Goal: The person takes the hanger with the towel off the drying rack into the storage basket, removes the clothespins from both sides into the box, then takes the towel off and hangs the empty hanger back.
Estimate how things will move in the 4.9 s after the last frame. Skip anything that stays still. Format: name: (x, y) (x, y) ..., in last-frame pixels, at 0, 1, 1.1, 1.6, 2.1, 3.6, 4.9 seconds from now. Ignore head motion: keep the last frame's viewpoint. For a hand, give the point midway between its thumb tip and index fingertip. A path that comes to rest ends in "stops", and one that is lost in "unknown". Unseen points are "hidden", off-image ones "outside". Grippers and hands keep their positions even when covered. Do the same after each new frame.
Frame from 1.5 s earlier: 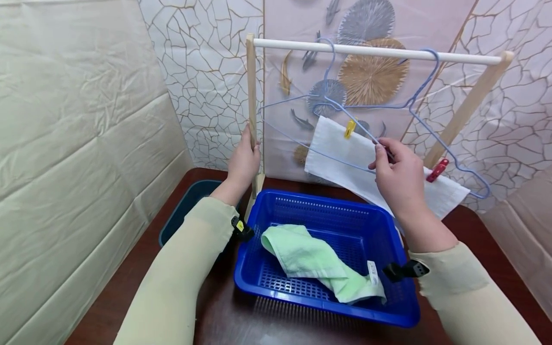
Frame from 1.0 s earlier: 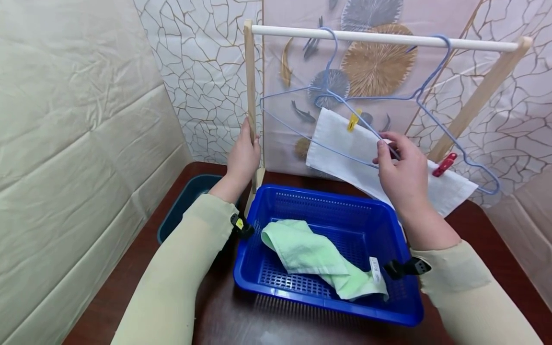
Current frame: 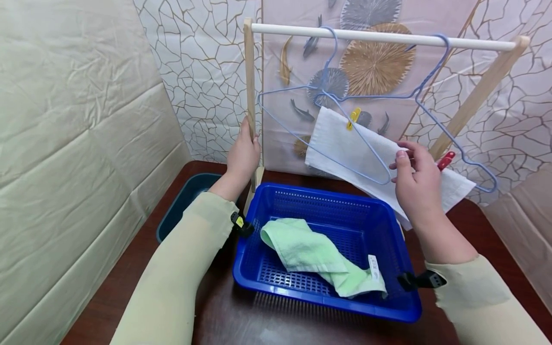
blue wire hanger: (417, 98) (417, 98) (417, 98) (417, 98) (417, 98) (440, 84) (535, 125)
white towel: (378, 165) (378, 165) (378, 165) (388, 171) (387, 172) (395, 164) (448, 192)
yellow clothespin: (354, 119) (354, 119) (354, 119) (354, 119) (355, 120) (368, 101) (427, 128)
red clothespin: (445, 161) (445, 161) (445, 161) (444, 164) (445, 164) (458, 160) (528, 209)
right hand: (401, 147) (465, 154) (472, 154) (473, 156) (468, 153) (484, 148) outside

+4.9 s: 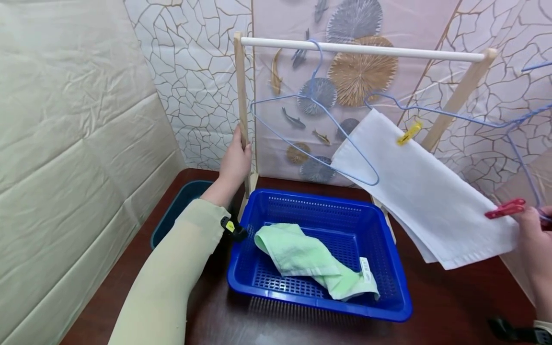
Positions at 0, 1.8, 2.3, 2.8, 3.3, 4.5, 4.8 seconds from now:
blue wire hanger: (506, 129) hidden (450, 176) (397, 169) (379, 157) (360, 148) (355, 151)
white towel: (423, 192) hidden (401, 247) (370, 241) (355, 232) (345, 228) (342, 228)
yellow clothespin: (410, 133) hidden (359, 201) (325, 201) (314, 190) (298, 182) (295, 183)
red clothespin: (505, 209) hidden (487, 239) (446, 221) (426, 209) (408, 202) (405, 202)
left hand: (250, 134) (249, 136) (248, 136) (247, 147) (246, 162) (287, 189) (295, 185)

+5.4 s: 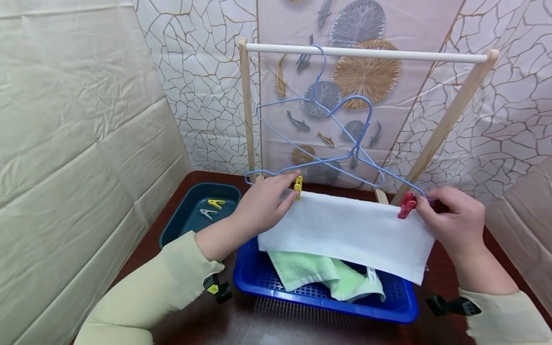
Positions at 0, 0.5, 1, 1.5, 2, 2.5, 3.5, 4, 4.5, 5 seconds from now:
white towel: (347, 231) (347, 232) (346, 232) (342, 233) (339, 230) (337, 227) stops
yellow clothespin: (298, 187) (299, 188) (296, 188) (287, 184) (274, 176) (260, 169) (221, 188) (211, 202) (205, 212) (204, 221)
left hand: (305, 184) (305, 188) (302, 190) (293, 184) (282, 177) (265, 168) (233, 190) (223, 199) (215, 212) (214, 223)

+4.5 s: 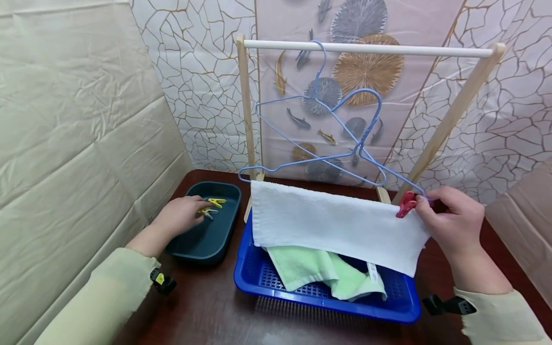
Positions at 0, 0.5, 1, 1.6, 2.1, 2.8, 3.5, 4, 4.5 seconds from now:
white towel: (339, 223) (339, 223) (339, 224) (339, 223) (339, 223) (338, 224) (337, 225) (345, 233) (348, 243)
yellow clothespin: (204, 212) (204, 221) (207, 224) (206, 225) (201, 223) stops
left hand: (215, 211) (215, 222) (216, 226) (214, 222) (216, 216) (240, 213) (313, 213) (365, 206) (387, 201)

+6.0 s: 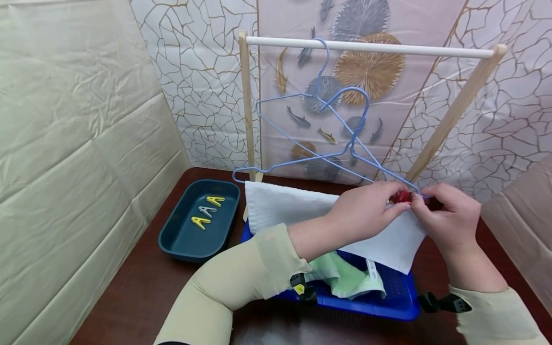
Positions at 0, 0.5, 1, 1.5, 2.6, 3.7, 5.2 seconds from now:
blue wire hanger: (350, 152) (351, 150) (355, 150) (361, 149) (360, 151) stops
white towel: (323, 207) (322, 208) (323, 209) (321, 206) (344, 237) (338, 224) (338, 224)
red clothespin: (402, 197) (404, 200) (403, 206) (400, 205) (372, 209) (305, 210) (206, 219)
left hand: (411, 201) (413, 202) (412, 201) (410, 198) (381, 207) (314, 210) (221, 219)

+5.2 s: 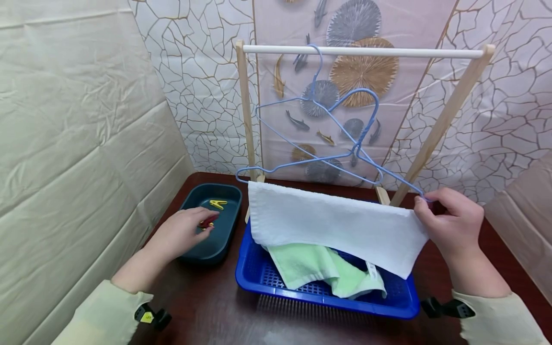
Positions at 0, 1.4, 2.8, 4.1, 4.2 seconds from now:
red clothespin: (208, 221) hidden (190, 237) stops
left hand: (223, 221) (210, 241) (227, 203) (258, 195) (258, 195)

